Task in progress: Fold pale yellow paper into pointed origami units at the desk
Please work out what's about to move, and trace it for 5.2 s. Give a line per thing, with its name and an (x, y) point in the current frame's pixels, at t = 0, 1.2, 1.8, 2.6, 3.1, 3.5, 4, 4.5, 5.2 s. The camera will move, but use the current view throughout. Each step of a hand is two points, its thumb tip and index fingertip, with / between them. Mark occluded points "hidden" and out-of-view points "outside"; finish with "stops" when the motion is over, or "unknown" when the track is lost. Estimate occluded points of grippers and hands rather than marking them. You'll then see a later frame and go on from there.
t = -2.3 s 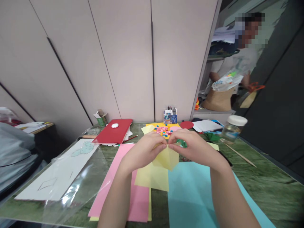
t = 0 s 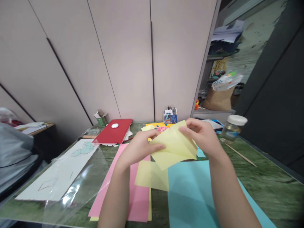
pale yellow paper with diagonal crease: (171, 146) (166, 144) (169, 140) (171, 145) (168, 146) (168, 146) (164, 143) stops
left hand: (164, 145)/(161, 144) (161, 139)/(151, 144) (164, 146)/(163, 139) (165, 146)/(158, 151) (164, 146)/(155, 151) (163, 146)/(156, 151) (159, 137)/(154, 138) (159, 140)/(153, 145) (157, 139)/(148, 144)
right hand: (179, 128)/(181, 132) (181, 122)/(181, 127) (183, 123)/(184, 129) (187, 125)/(188, 130) (186, 124)/(187, 129) (187, 123)/(187, 128) (189, 122)/(189, 130) (188, 123)/(189, 127) (186, 120)/(186, 125)

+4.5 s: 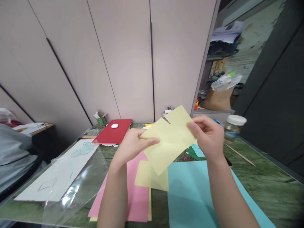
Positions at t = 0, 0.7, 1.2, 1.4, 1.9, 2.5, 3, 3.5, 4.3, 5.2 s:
pale yellow paper with diagonal crease: (164, 142) (162, 141) (161, 141) (160, 141) (160, 137) (162, 127) (162, 124) (159, 124) (157, 122) (156, 121)
narrow pale yellow paper strip: hidden hidden hidden hidden hidden hidden hidden hidden (186, 115) (192, 114)
left hand: (159, 140)/(152, 145) (157, 139)/(148, 144) (156, 139)/(146, 144) (155, 138)/(146, 144) (154, 135)/(150, 131) (144, 121)/(141, 116) (158, 129)/(157, 120) (154, 131)/(154, 121) (154, 131)/(151, 119) (154, 132)/(151, 119)
right hand: (188, 123)/(188, 127) (185, 120)/(185, 125) (183, 120)/(183, 124) (183, 120)/(183, 124) (186, 118)/(185, 122) (191, 118)/(190, 121) (191, 119)/(191, 121) (187, 124)/(187, 127) (187, 123)/(188, 127) (190, 123)/(193, 129)

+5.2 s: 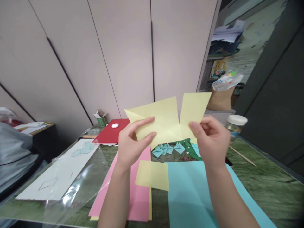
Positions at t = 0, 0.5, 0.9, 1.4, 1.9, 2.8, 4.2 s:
pale yellow paper with diagonal crease: (157, 121) (157, 122) (160, 131) (160, 132) (161, 132) (160, 131) (155, 123)
narrow pale yellow paper strip: (193, 114) (196, 114) (190, 130) (188, 130) (192, 130) (192, 126) (187, 118)
left hand: (155, 132)/(152, 119) (155, 133)/(151, 120) (153, 140)/(155, 127) (153, 140)/(156, 127) (153, 141)/(155, 128) (153, 140)/(155, 127) (151, 136)/(149, 120)
right hand: (191, 123)/(194, 129) (192, 123)/(194, 129) (183, 139)/(175, 131) (177, 142)/(169, 131) (177, 139)/(171, 126) (177, 135)/(176, 136) (179, 129)/(176, 127)

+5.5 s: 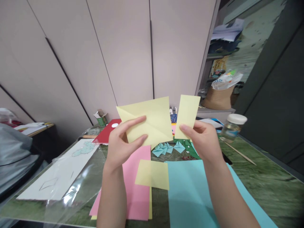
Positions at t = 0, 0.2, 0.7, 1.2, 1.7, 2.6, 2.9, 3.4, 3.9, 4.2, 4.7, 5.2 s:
pale yellow paper with diagonal crease: (150, 122) (149, 121) (145, 118) (154, 134) (143, 136) (145, 154) stops
narrow pale yellow paper strip: (187, 116) (187, 116) (189, 132) (220, 142) stops
pale yellow rectangular paper sheet: (152, 174) (152, 174) (152, 174) (152, 174) (153, 176) (174, 101) (178, 101) (166, 101) (165, 105) (178, 105) (174, 97) hidden
left hand: (148, 134)/(144, 118) (147, 134)/(143, 118) (144, 129)/(143, 115) (149, 136)/(154, 132) (136, 135)/(143, 125) (157, 122)/(145, 105) (162, 126)/(153, 107) (157, 121)/(146, 104) (155, 121)/(144, 104) (158, 121)/(146, 104) (154, 119)/(150, 109) (158, 124)/(155, 112)
right hand: (179, 126)/(176, 125) (180, 125)/(176, 125) (188, 127)/(188, 130) (180, 135)/(181, 135) (157, 169)/(160, 161) (183, 121)/(185, 123) (182, 126)/(185, 128) (202, 119)/(203, 120) (207, 123)/(205, 123) (204, 115)/(200, 125) (192, 133)/(185, 122) (183, 137)/(179, 139)

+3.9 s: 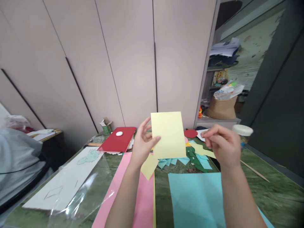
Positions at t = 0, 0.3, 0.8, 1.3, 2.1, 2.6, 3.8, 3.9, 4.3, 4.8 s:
pale yellow rectangular paper sheet: (168, 135) (177, 135) (174, 131) (166, 147) (172, 141) (176, 137) (176, 137) (176, 137) (177, 137) (174, 137)
left hand: (160, 136)/(149, 119) (162, 135)/(151, 119) (159, 133)/(155, 123) (162, 138)/(159, 125) (171, 142)/(167, 127) (176, 146)/(159, 122) (175, 148)/(176, 134) (176, 148)/(176, 134) (176, 148)/(176, 133) (170, 143)/(168, 129)
right hand: (208, 138)/(206, 138) (205, 131)/(201, 139) (193, 147)/(187, 137) (186, 151)/(182, 153) (178, 136)/(180, 138) (182, 135)/(189, 119) (180, 137)/(177, 129) (180, 137)/(177, 129) (180, 136)/(176, 130) (180, 135)/(180, 133)

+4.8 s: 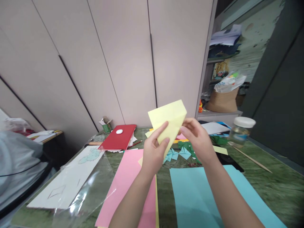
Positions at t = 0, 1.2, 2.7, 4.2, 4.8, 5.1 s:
pale yellow rectangular paper sheet: (169, 124) (165, 120) (181, 126) (196, 119) (208, 117) (208, 117)
left hand: (169, 137)/(166, 122) (170, 137)/(163, 119) (177, 147)/(182, 132) (182, 145)/(183, 132) (187, 144)/(177, 128) (185, 141)/(182, 133)
right hand: (179, 127)/(179, 126) (174, 131)/(175, 133) (183, 129)/(182, 122) (188, 126)/(185, 122) (199, 122)/(201, 110) (198, 123)/(200, 113)

